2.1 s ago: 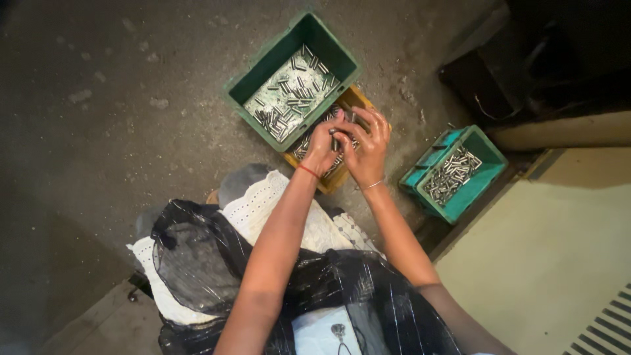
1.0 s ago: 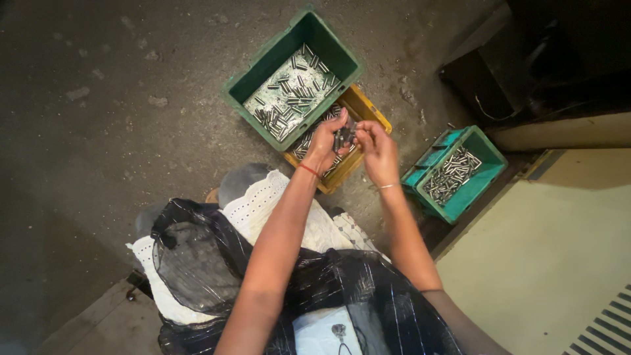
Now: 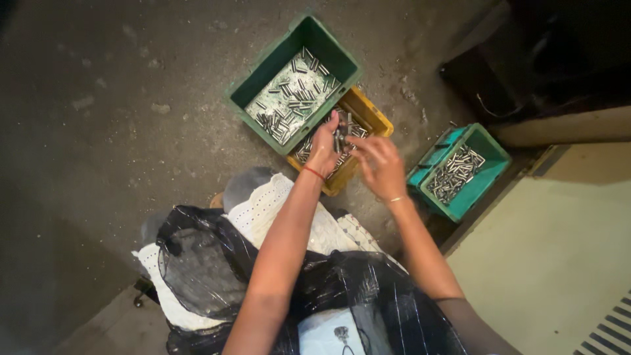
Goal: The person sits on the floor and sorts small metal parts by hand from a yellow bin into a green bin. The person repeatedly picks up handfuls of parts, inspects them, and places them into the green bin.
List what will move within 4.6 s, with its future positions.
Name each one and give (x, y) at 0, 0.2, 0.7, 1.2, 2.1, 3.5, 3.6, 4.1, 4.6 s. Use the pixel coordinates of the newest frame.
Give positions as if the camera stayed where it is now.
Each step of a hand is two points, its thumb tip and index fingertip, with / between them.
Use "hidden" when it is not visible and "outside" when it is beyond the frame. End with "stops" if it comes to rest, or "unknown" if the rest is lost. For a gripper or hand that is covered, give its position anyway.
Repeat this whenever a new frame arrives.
flat metal gauge: (343, 129) (336, 129) (349, 131) (339, 124) (351, 129) (348, 129) (349, 128) (352, 133) (359, 131)
left hand: (333, 111)/(343, 123) (332, 110)/(338, 115) (341, 112)/(347, 125) (328, 108)/(337, 120) (341, 112)/(351, 127) (341, 109)/(345, 124) (343, 110)/(346, 125) (344, 112)/(346, 125) (353, 111)/(357, 127)
right hand: (355, 153)/(351, 138) (337, 153)/(339, 139) (359, 137)/(360, 126) (352, 149)/(357, 136) (363, 132)/(362, 126) (360, 130)/(360, 126) (362, 131)/(363, 122) (361, 136)/(361, 128) (369, 134)/(369, 126)

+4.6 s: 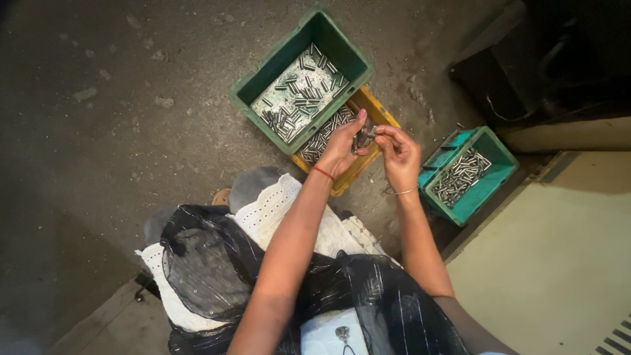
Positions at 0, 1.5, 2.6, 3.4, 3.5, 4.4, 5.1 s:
flat metal gauge: (367, 132) (362, 126) (360, 130) (352, 123) (351, 122) (359, 122) (361, 125)
handful of steel pins: (356, 143) (351, 136) (348, 139) (342, 136) (341, 136) (347, 138) (347, 137)
left hand: (362, 112)/(365, 128) (354, 107)/(362, 121) (353, 113)/(366, 117) (341, 103)/(358, 110) (341, 105)/(352, 109) (346, 103)/(366, 120) (354, 107)/(366, 114)
right hand: (377, 136)/(378, 128) (373, 129)/(371, 119) (367, 139)/(370, 128) (352, 139)/(363, 130) (362, 136)/(366, 127) (353, 138)/(367, 126) (371, 130)/(370, 124)

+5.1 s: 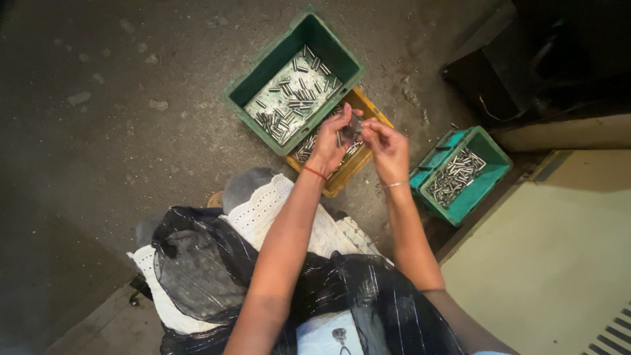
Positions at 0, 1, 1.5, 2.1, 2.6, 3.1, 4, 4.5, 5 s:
flat metal gauge: (354, 126) (355, 124) (361, 126) (356, 121) (341, 117) (279, 84) (273, 86) (263, 92) (275, 90)
left hand: (346, 108)/(359, 115) (345, 108)/(358, 115) (351, 114)/(370, 111) (344, 106)/(362, 112) (332, 105)/(344, 105) (254, 79)/(275, 83) (252, 82)/(266, 83) (240, 87)/(256, 80) (249, 82)/(265, 75)
right hand: (363, 130)/(362, 125) (363, 129)/(361, 122) (344, 141)/(355, 125) (370, 130)/(365, 120) (368, 137)/(365, 132) (291, 63)/(303, 33) (262, 122)/(255, 104) (285, 135)/(250, 124) (280, 126)/(260, 123)

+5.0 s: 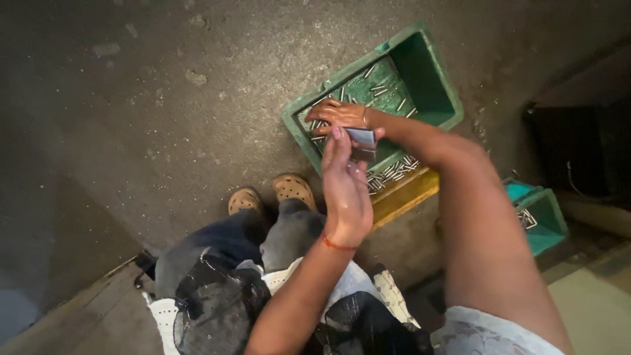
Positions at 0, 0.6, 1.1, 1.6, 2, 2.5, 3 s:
flat metal gauge: (361, 143) (369, 123) (367, 106) (386, 131) (401, 150) (419, 174) (436, 207)
handful of steel pins: hidden hidden (398, 128) (398, 204) (425, 222) (393, 192) (406, 224)
left hand: (332, 128)/(352, 118) (346, 124)/(365, 122) (341, 102)/(362, 104) (389, 158)/(403, 158) (407, 168)/(424, 176) (402, 153)/(413, 173) (427, 187)/(434, 205)
right hand: (330, 142)/(310, 134) (333, 141)/(328, 129) (413, 100)/(397, 109) (398, 235)/(388, 220) (440, 264)/(428, 254) (465, 207)/(446, 196) (452, 219)/(444, 202)

